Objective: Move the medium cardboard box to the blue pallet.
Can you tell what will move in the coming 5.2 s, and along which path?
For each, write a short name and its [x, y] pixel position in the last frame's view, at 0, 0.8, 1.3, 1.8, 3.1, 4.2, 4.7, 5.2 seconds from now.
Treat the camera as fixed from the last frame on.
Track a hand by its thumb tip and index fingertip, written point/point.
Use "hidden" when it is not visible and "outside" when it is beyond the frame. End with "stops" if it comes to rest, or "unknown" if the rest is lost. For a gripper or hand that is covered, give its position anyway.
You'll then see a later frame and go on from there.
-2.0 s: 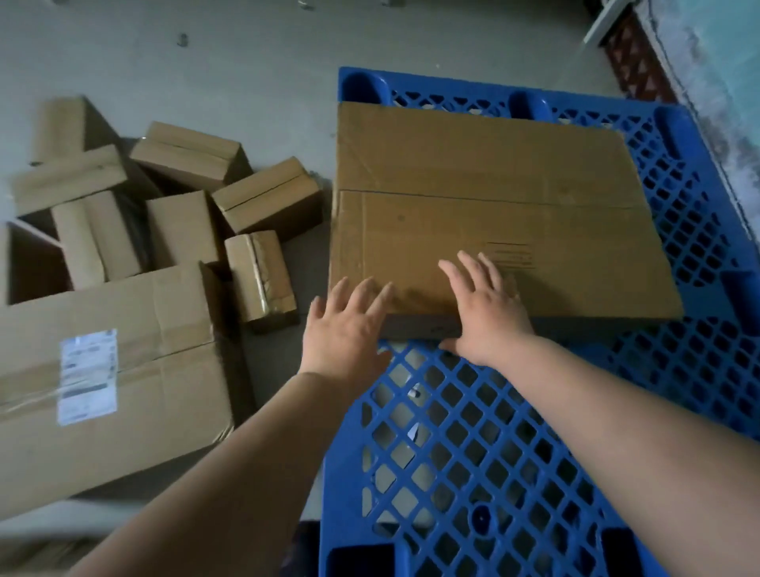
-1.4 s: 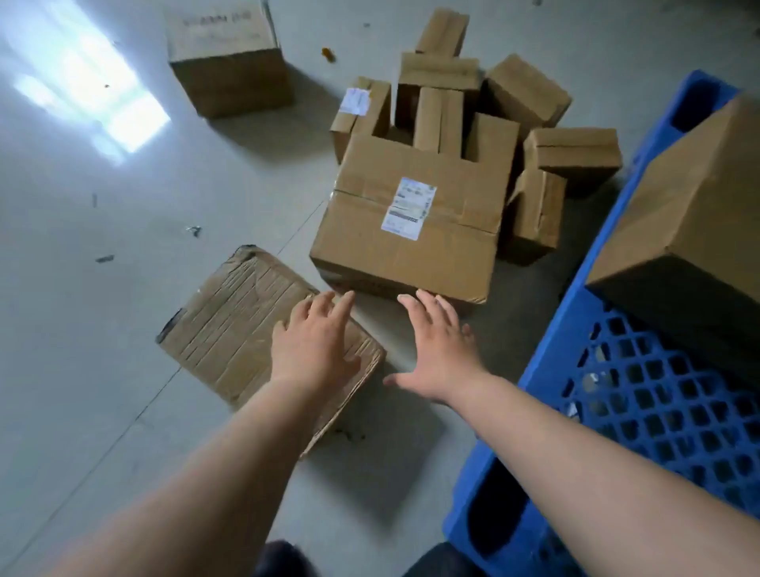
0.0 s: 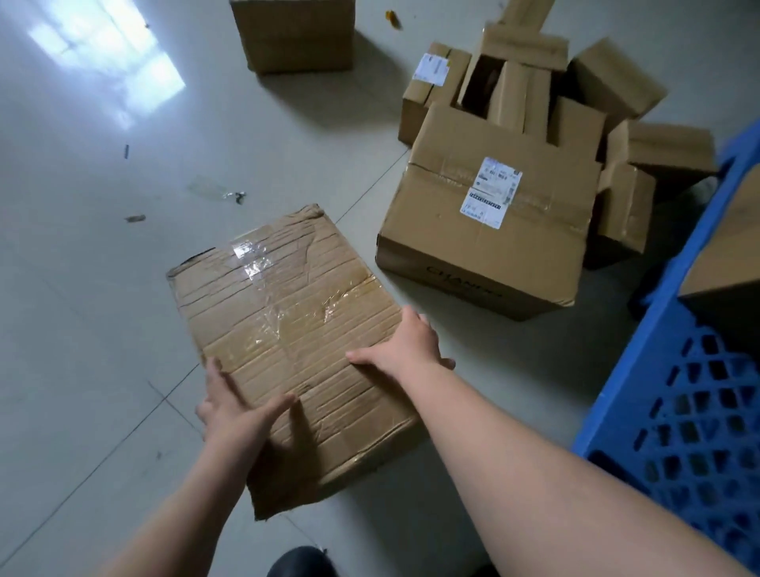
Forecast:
crumpled medium cardboard box: [297, 351] [716, 344] [756, 496] [718, 481] outside stops
medium CHANDO box with white label: [489, 208] [489, 208] [489, 208] [489, 208] [489, 208] [490, 204] outside outside
left hand: [296, 392]/[220, 348] outside outside [675, 517]/[697, 421] [505, 257]/[476, 193] [437, 216]/[387, 190] outside outside
right hand: [345, 348]/[401, 305] outside outside outside [566, 283]/[620, 244] [560, 258]/[613, 244] outside unknown

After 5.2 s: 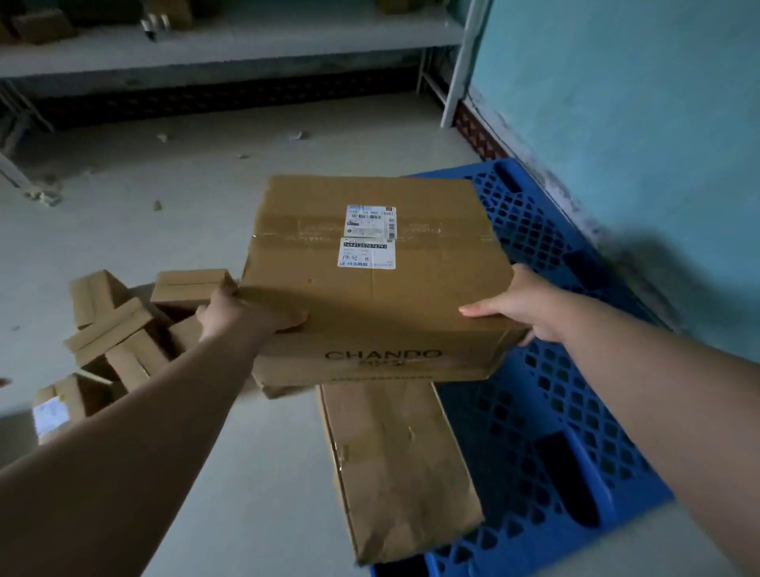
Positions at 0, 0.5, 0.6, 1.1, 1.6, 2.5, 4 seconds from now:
medium CHANDO box with white label: [378, 268] [540, 349] [559, 357] [526, 414] [534, 419] [519, 391] [506, 424]
left hand: [309, 306]/[241, 288] [504, 394]/[438, 370] [524, 414]/[457, 383] [541, 482]/[522, 422] [464, 481]/[416, 433] [483, 457]/[448, 408] [369, 453]/[318, 434]
right hand: [453, 316]/[489, 285] [649, 404]/[666, 368] [668, 420]/[682, 376] [618, 467]/[625, 405] [497, 525]/[459, 454] [501, 398]/[529, 356] [545, 449]/[613, 472]

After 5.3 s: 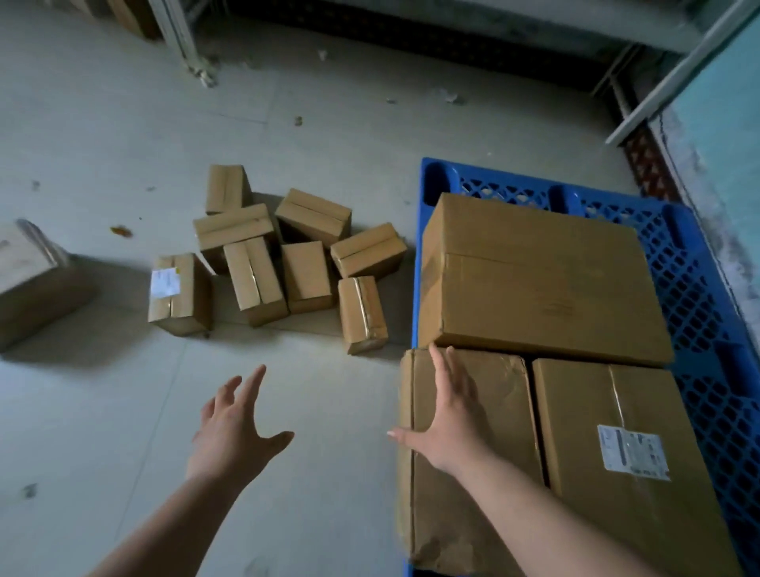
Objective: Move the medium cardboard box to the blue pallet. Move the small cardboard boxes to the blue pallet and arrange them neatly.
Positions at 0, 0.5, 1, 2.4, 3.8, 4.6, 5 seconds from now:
small box with white and yellow top label: [178, 293] [178, 293] [178, 293] [191, 250] [496, 272] [500, 204] [506, 216]
small plain box with center seam: [255, 280] [255, 280] [255, 280] [271, 256] [506, 378] [517, 286] [521, 286]
left hand: [292, 429]/[257, 359] [148, 377]/[111, 316] [107, 274]/[67, 241] [200, 262]/[168, 222] [500, 296]/[527, 224] [484, 212]/[512, 162] [500, 208]/[515, 176]
right hand: [385, 424]/[436, 337] [243, 371]/[290, 284] [176, 268]/[220, 210] [232, 252]/[285, 224] [507, 321]/[585, 397] [495, 218]/[555, 264] [504, 204]/[549, 256]

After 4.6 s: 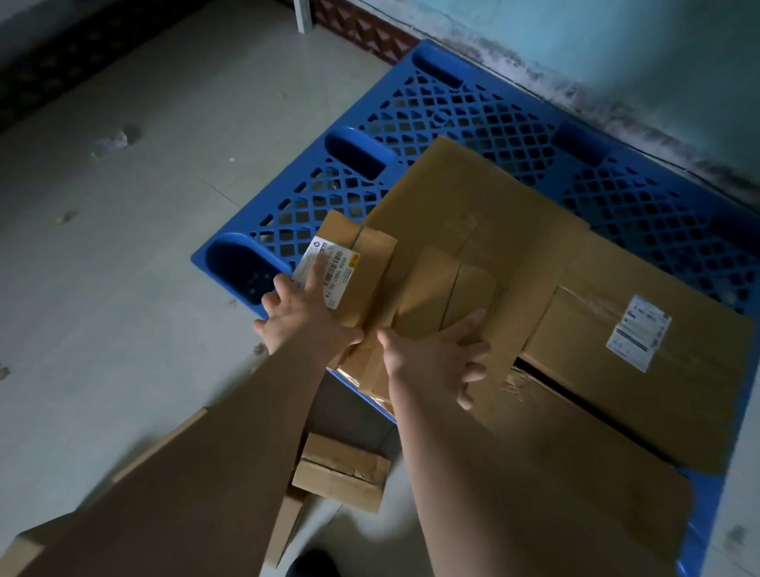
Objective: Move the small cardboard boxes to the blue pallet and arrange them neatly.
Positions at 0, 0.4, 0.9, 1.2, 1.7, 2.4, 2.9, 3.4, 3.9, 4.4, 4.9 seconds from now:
small plain box with center seam: [437, 309] [433, 298] [426, 302] [416, 311] stops
small box with shiny clear tape: [341, 471] [341, 471] [341, 471] [341, 471] [341, 471] [335, 472] [335, 482] [322, 505] [303, 520] [324, 528] [320, 525]
small box with white label: [283, 523] [283, 523] [283, 523] [283, 523] [283, 523] [250, 514] [249, 503] [235, 530] [201, 543] [254, 523] [254, 523]
left hand: [358, 332]/[317, 249] [363, 303]/[330, 246] [332, 320]/[293, 266] [279, 335]/[236, 284] [222, 518]/[155, 496] [252, 511]/[212, 546] [236, 526]/[242, 539] [248, 535]/[223, 553] [246, 551]/outside [272, 556]/[209, 568] [247, 511]/[206, 496]
right hand: [378, 328]/[483, 312] [365, 299]/[463, 300] [348, 308]/[450, 302] [306, 338]/[381, 277] [262, 551]/[235, 473] [319, 498]/[310, 434] [315, 509]/[323, 439] [292, 530]/[310, 453] [268, 529]/[312, 454] [290, 545]/[327, 465] [278, 539]/[378, 437]

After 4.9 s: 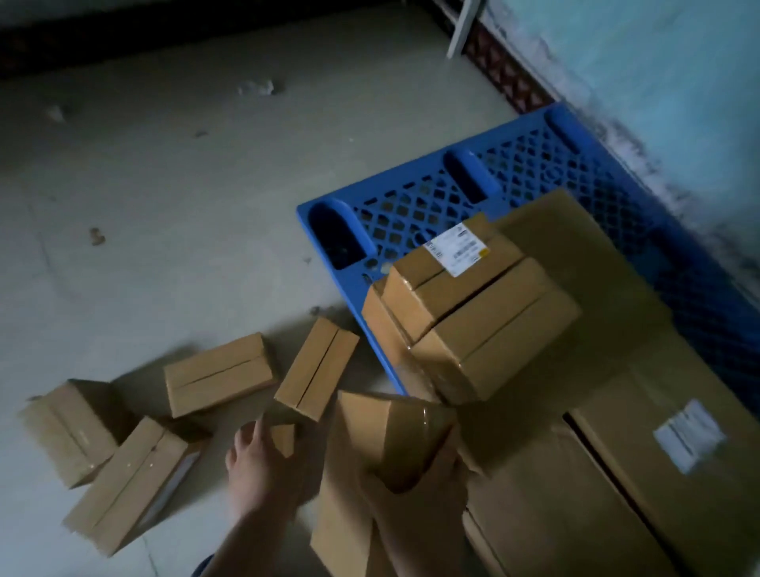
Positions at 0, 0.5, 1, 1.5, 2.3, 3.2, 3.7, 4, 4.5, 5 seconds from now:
small box with shiny clear tape: [380, 470] [567, 461] [562, 373] stops
small box with long side label: [317, 368] [317, 368] [317, 368] [317, 368] [312, 365] [306, 233] [538, 119] [572, 140] [566, 168] [560, 197]
left hand: [310, 433]/[275, 407] [483, 410]/[465, 351] [507, 422]/[511, 374] [423, 397]/[417, 355] [238, 400]/[228, 375] [250, 283]/[245, 251] [375, 220]/[369, 182] [415, 239]/[408, 210] [391, 249]/[382, 238] [339, 246]/[330, 233]
right hand: [352, 463]/[456, 417] [566, 428]/[669, 474] [552, 356]/[629, 385] [452, 322]/[494, 290] [275, 363]/[328, 346] [268, 250]/[346, 212] [512, 98]/[592, 116] [552, 121]/[620, 146] unknown

